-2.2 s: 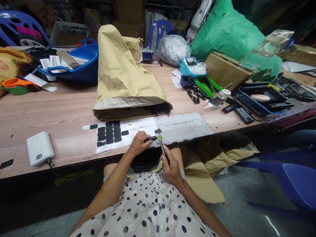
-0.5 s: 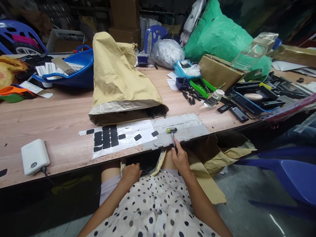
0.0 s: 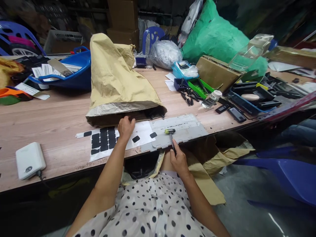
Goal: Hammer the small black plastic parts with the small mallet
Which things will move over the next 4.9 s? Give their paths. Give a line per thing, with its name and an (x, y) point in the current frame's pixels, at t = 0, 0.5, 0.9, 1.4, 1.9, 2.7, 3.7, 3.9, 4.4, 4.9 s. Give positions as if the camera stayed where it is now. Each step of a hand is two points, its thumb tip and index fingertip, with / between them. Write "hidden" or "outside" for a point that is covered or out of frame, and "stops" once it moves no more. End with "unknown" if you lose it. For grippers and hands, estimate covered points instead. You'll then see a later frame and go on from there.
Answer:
small mallet with yellow-green and black head: (172, 142) (172, 142) (172, 141) (173, 145) (159, 152) (171, 144) (174, 140) stops
left hand: (133, 120)/(131, 120) (129, 115)/(127, 118) (149, 145)/(148, 145) (148, 144)/(148, 143) (147, 144)/(149, 143) (149, 145)/(150, 141) (141, 168)/(141, 169) (135, 171)/(134, 172) (129, 118)/(127, 118) (127, 115)/(126, 115)
right hand: (171, 149)/(170, 138) (171, 150)/(170, 138) (171, 149)/(171, 138) (171, 150)/(172, 140) (161, 159)/(156, 147) (173, 150)/(169, 140) (175, 149)/(172, 137) stops

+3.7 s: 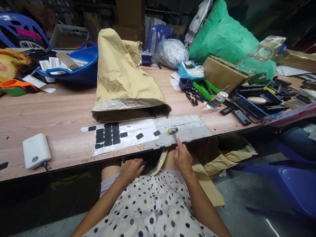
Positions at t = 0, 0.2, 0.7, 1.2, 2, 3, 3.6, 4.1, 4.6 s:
small mallet with yellow-green and black head: (176, 140) (176, 140) (175, 140) (175, 140) (176, 140) (162, 149) (176, 141) stops
small black plastic part: hidden hidden hidden hidden (149, 140) (149, 140) (150, 141) (150, 150) hidden
left hand: (142, 166)/(142, 166) (136, 168)/(135, 169) (132, 115)/(130, 116) (130, 112)/(129, 113) (148, 143)/(149, 140) (148, 143)/(149, 141) (150, 143)/(150, 140) (150, 151)/(150, 149) (140, 165)/(141, 167)
right hand: (177, 148)/(175, 137) (177, 148)/(175, 136) (176, 149)/(175, 137) (176, 149)/(174, 138) (176, 146)/(174, 136) (162, 156)/(159, 144) (178, 147)/(175, 137) stops

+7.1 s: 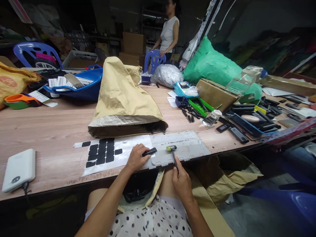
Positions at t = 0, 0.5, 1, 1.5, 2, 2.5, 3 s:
small mallet with yellow-green and black head: (174, 157) (175, 158) (161, 164) (159, 163) (168, 155) (178, 144) (177, 141)
right hand: (174, 168)/(173, 156) (175, 166)/(175, 155) (161, 173)/(160, 160) (158, 171)/(156, 159) (169, 163)/(165, 152) (181, 147)/(177, 143) (177, 142)/(176, 139)

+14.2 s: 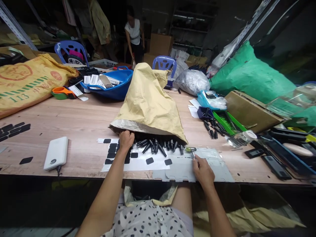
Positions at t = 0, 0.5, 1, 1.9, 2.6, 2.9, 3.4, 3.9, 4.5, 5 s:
small mallet with yellow-green and black head: (195, 158) (192, 158) (181, 169) (166, 171) (193, 160) stops
small black plastic part: hidden (127, 143) (155, 161) (153, 161) (155, 161) (154, 161) hidden hidden hidden hidden
small black plastic part: hidden hidden (146, 147) (146, 147) (146, 147) (146, 147) (146, 147) (146, 147) (143, 143) (155, 162)
left hand: (130, 133)/(132, 135) (129, 145)/(126, 145) (152, 162)/(152, 160) (154, 162)/(155, 160) (152, 162)/(154, 160) (153, 162)/(154, 160) (143, 186)/(145, 187) (147, 153)/(149, 151) (141, 144)/(142, 142) (153, 163)/(154, 162)
right hand: (194, 159)/(192, 155) (192, 159)/(191, 156) (182, 171)/(177, 168) (167, 175)/(162, 163) (194, 161)/(191, 154) stops

